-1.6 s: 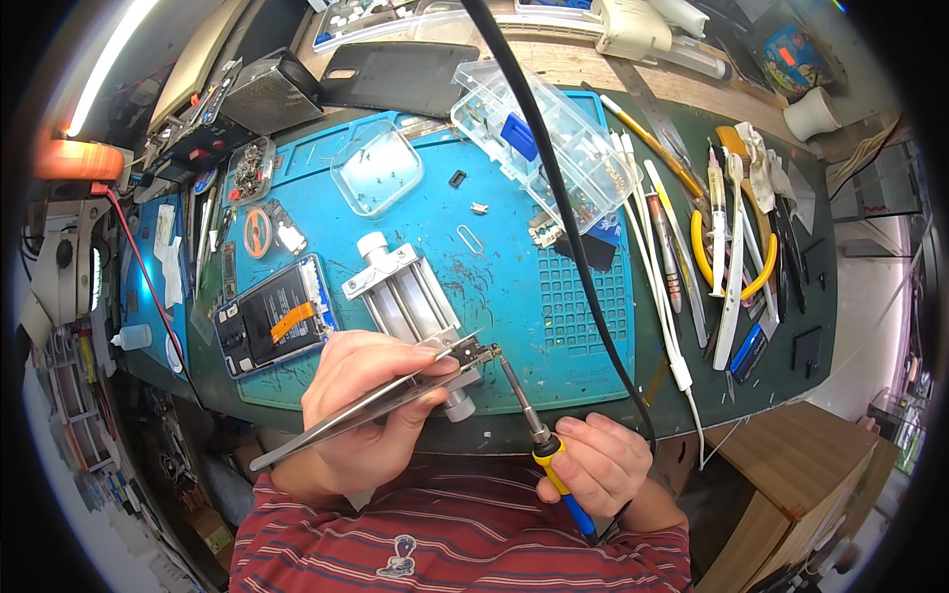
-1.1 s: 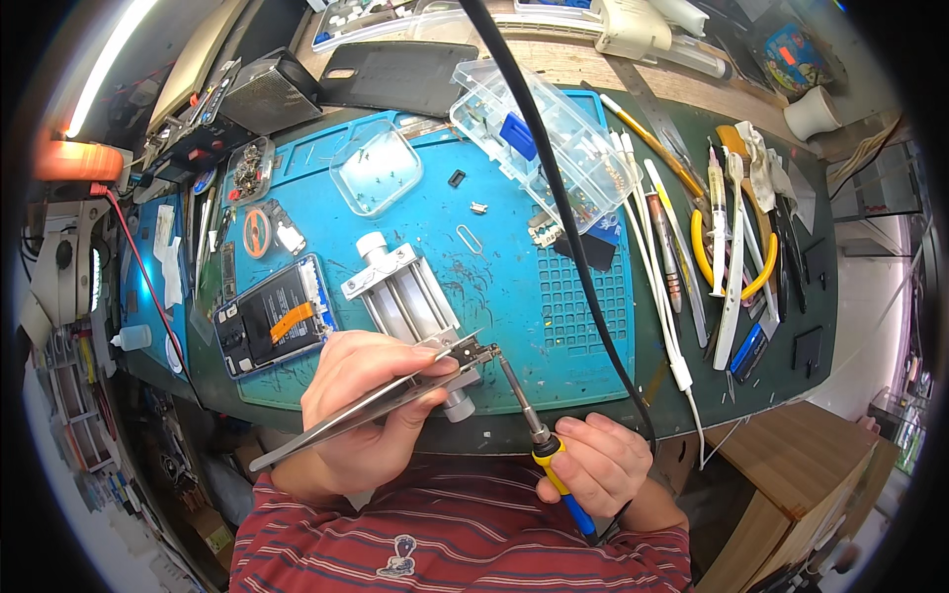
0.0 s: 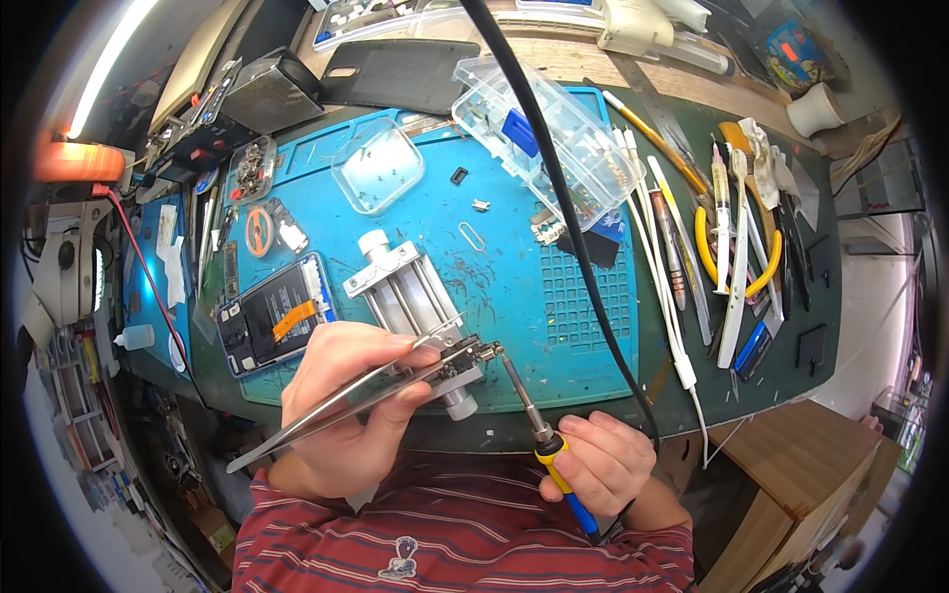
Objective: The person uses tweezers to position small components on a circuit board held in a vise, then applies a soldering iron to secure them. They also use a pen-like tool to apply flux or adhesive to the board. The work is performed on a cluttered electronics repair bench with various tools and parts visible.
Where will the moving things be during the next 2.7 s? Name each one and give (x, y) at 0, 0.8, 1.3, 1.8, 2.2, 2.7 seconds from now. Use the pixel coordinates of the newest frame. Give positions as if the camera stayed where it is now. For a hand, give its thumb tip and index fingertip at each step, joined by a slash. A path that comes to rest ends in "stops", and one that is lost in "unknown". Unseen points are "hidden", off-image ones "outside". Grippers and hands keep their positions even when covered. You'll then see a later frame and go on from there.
long metal tweezers: (348, 403) (341, 394) (335, 373) stops
left hand: (431, 385)/(410, 341) (426, 385)/(417, 335) (425, 374)/(426, 325) stops

